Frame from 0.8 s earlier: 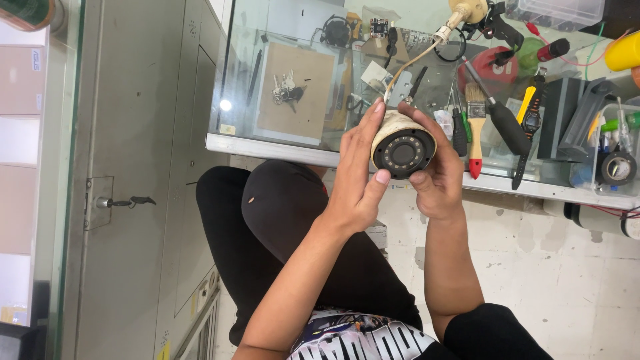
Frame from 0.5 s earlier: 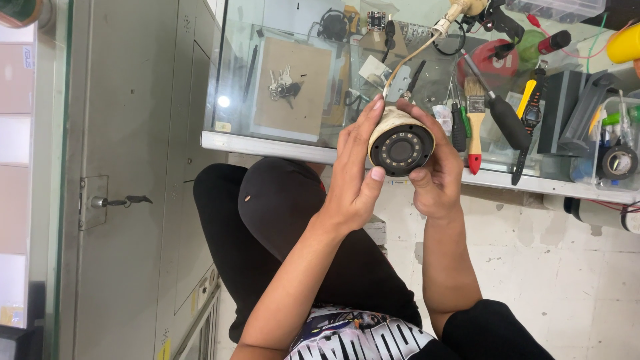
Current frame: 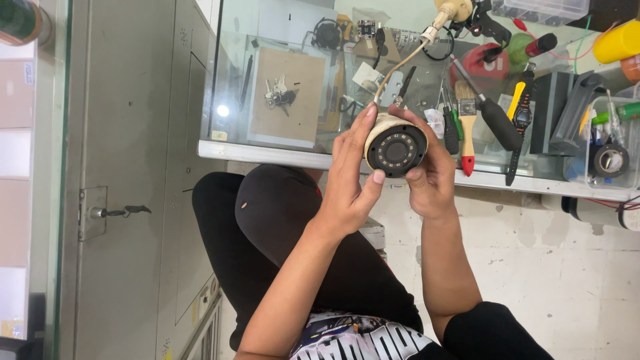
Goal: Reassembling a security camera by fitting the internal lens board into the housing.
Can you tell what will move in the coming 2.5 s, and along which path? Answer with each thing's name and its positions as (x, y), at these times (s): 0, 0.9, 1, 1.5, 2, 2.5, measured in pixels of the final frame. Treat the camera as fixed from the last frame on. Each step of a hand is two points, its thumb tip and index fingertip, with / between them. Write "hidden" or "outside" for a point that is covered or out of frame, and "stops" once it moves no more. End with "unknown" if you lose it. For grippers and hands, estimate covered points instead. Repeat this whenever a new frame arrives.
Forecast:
cream security camera housing with black lens face: (396, 146) (379, 128) (391, 117) (418, 158) (394, 148) (383, 133)
left hand: (382, 169)/(375, 108) (370, 141)/(366, 107) (385, 138)/(369, 103) (350, 181)/(330, 132) (345, 219)/(314, 154) (380, 186)/(358, 106)
right hand: (412, 172)/(408, 113) (401, 136)/(388, 103) (420, 124)/(394, 96) (430, 186)/(443, 116) (395, 174)/(439, 107) (375, 163)/(405, 81)

